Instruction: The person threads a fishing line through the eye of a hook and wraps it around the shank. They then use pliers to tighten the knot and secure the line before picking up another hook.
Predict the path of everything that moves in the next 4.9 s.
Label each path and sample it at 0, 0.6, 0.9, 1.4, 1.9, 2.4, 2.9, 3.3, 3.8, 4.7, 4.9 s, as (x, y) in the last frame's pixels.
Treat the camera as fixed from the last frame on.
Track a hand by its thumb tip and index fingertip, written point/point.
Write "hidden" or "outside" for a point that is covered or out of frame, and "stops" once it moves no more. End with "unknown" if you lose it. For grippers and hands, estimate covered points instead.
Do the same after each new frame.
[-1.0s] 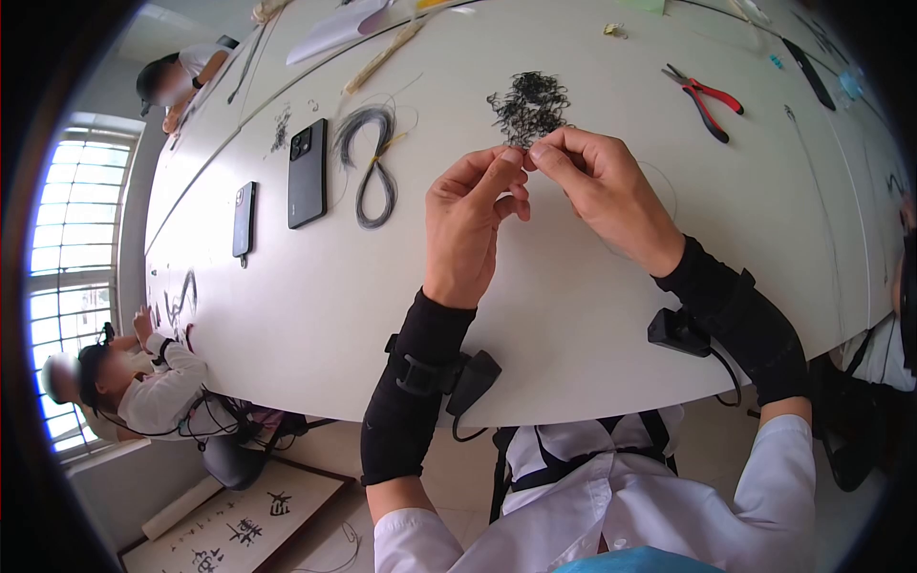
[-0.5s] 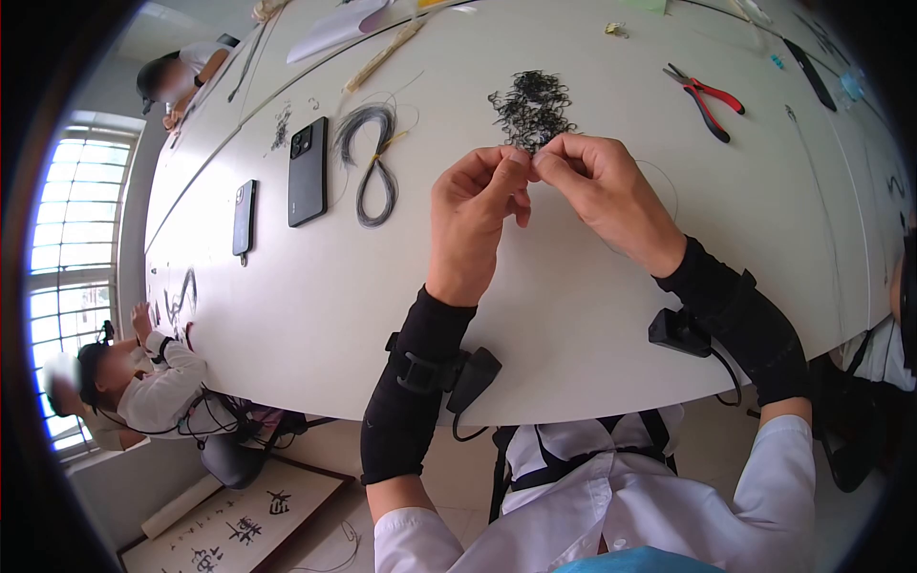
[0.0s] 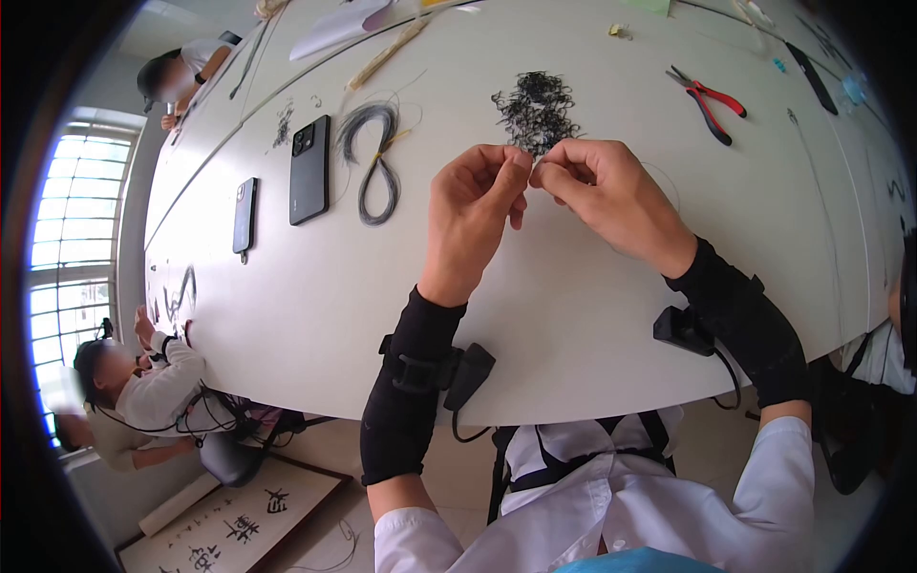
thin fishing line strand: (671, 183) (626, 253) (622, 253) (624, 254) (620, 252) (582, 176) (613, 227) (605, 224) (603, 215) (617, 261) (617, 262)
left hand: (524, 155)/(527, 167) (539, 179)/(536, 190) (529, 164)/(536, 167) (514, 158)/(526, 168) (490, 154)/(505, 166) (401, 244)/(399, 249) (452, 222)/(438, 228) (557, 143)/(549, 148) (562, 151)/(564, 148) (564, 140)/(557, 137) (566, 141)/(556, 135)
right hand: (546, 171)/(551, 178) (548, 174)/(552, 164) (548, 158)/(552, 150) (546, 183)/(557, 174) (561, 159)/(557, 172) (736, 77)/(709, 69) (651, 140)/(626, 125) (620, 128)/(592, 116) (591, 137)/(579, 140) (596, 120)/(597, 130) (600, 127)/(604, 136)

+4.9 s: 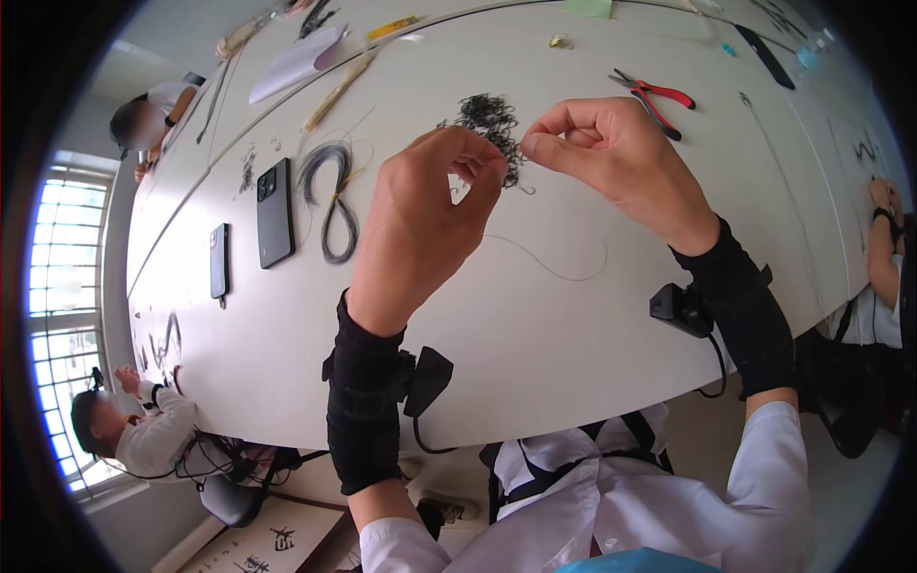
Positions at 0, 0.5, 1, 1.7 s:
right hand: (532, 147)/(540, 154) (537, 154)/(552, 159) (524, 164)/(531, 166) (529, 162)/(536, 168)

